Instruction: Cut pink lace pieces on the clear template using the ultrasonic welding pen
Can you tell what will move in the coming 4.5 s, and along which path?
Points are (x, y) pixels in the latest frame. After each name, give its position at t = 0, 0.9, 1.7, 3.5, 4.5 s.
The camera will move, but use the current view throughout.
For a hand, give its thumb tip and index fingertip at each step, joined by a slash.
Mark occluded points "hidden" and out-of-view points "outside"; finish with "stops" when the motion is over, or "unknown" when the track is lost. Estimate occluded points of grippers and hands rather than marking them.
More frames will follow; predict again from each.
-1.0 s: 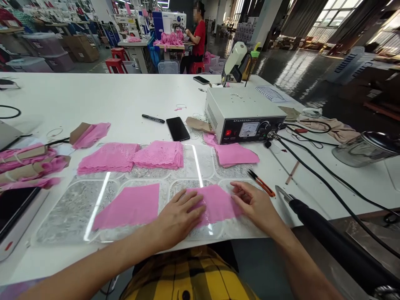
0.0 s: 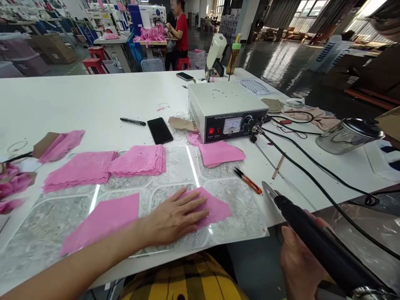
black ultrasonic welding pen: (317, 242) (317, 234) (310, 230) (206, 261) (199, 267)
left hand: (198, 227)/(211, 213) (201, 228)/(213, 213) (201, 228)/(212, 212) (167, 228)/(187, 227) (168, 227)/(185, 223)
right hand: (279, 225)/(303, 212) (330, 225)/(309, 208) (314, 227)/(308, 217) (233, 247)/(228, 233) (225, 250)/(223, 238)

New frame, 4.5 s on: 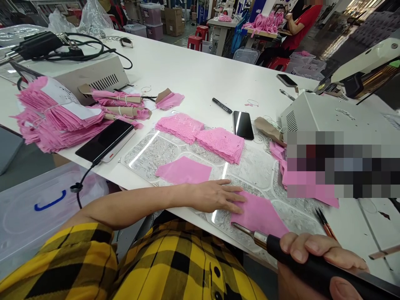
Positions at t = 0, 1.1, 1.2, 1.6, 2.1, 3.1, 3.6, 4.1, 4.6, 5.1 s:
black ultrasonic welding pen: (322, 272) (298, 252) (296, 251) (277, 230) (266, 217) (258, 210) (228, 196) (200, 183) (175, 171) (173, 170)
left hand: (225, 205)/(241, 213) (194, 183)/(211, 188) (191, 190)/(204, 188) (187, 200)/(199, 190) (187, 203)/(199, 191) (181, 191)/(195, 182) (152, 167)/(171, 171) (154, 167)/(172, 170) (156, 168)/(172, 171) (159, 169)/(173, 171)

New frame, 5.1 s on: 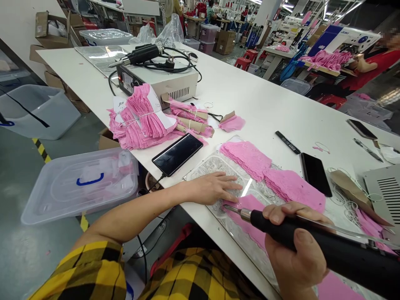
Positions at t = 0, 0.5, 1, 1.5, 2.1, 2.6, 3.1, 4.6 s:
black ultrasonic welding pen: (309, 240) (309, 239) (318, 234) (316, 232) (313, 237) (315, 238) (373, 237) outside
left hand: (221, 195)/(236, 203) (220, 194)/(236, 204) (211, 186)/(222, 201) (211, 189)/(224, 203) (212, 189)/(225, 204) (212, 189)/(225, 203) (224, 199)/(236, 202) (224, 196)/(235, 201)
right hand: (295, 225)/(299, 219) (292, 224)/(296, 221) (299, 216)/(304, 213) (292, 212)/(299, 213) (298, 221)/(299, 218) (294, 220)/(299, 218) (337, 208)/(342, 206) outside

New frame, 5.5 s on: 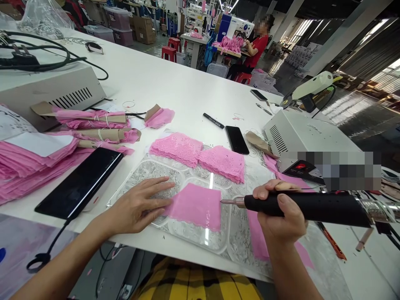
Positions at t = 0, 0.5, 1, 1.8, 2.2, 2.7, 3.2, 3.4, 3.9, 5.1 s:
black ultrasonic welding pen: (302, 206) (304, 207) (306, 213) (278, 195) (274, 193) (272, 192) (258, 187) (257, 188) (242, 186) (239, 192)
right hand: (279, 197)/(278, 191) (281, 199)/(281, 194) (282, 207)/(279, 200) (254, 181)/(256, 180) (253, 182)/(255, 180) (249, 179)/(252, 179) (237, 175)/(241, 175) (236, 176)/(240, 175) (220, 177)/(223, 175) (218, 183)/(222, 179)

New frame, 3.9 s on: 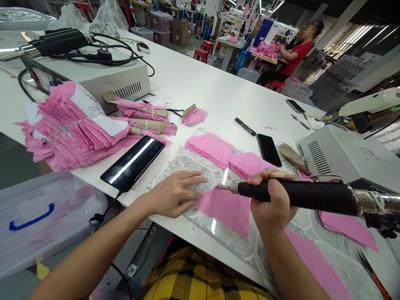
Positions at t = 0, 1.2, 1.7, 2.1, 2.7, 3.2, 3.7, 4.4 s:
black ultrasonic welding pen: (295, 194) (295, 199) outside outside outside outside outside outside
left hand: (194, 200)/(203, 200) (193, 199)/(201, 201) (206, 197)/(221, 195) (296, 280)/(297, 265) (311, 294)/(311, 268) (309, 296)/(309, 269) outside/(313, 272) (309, 299)/(311, 271)
right hand: (269, 181)/(271, 179) (270, 185)/(273, 183) outside outside outside outside outside/(399, 254) outside

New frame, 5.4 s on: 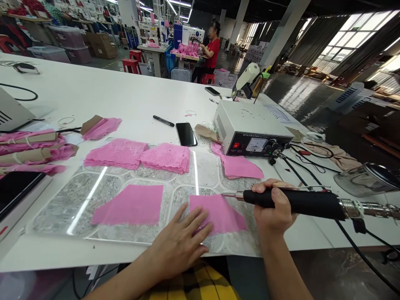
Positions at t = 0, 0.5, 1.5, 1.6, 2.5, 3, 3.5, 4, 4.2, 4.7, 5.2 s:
black ultrasonic welding pen: (292, 203) (345, 240) (345, 239) (336, 234) (312, 218) (308, 213) (282, 202) (278, 201) (277, 204) (259, 198) (262, 210)
right hand: (276, 192)/(276, 191) (320, 226)/(317, 222) (320, 225)/(319, 222) (314, 222)/(313, 218) (290, 206)/(291, 202) (285, 201)/(286, 199) (263, 193)/(265, 190) (259, 192)/(261, 190) (257, 193)/(260, 189) (240, 190)/(244, 187) (248, 204)/(248, 199)

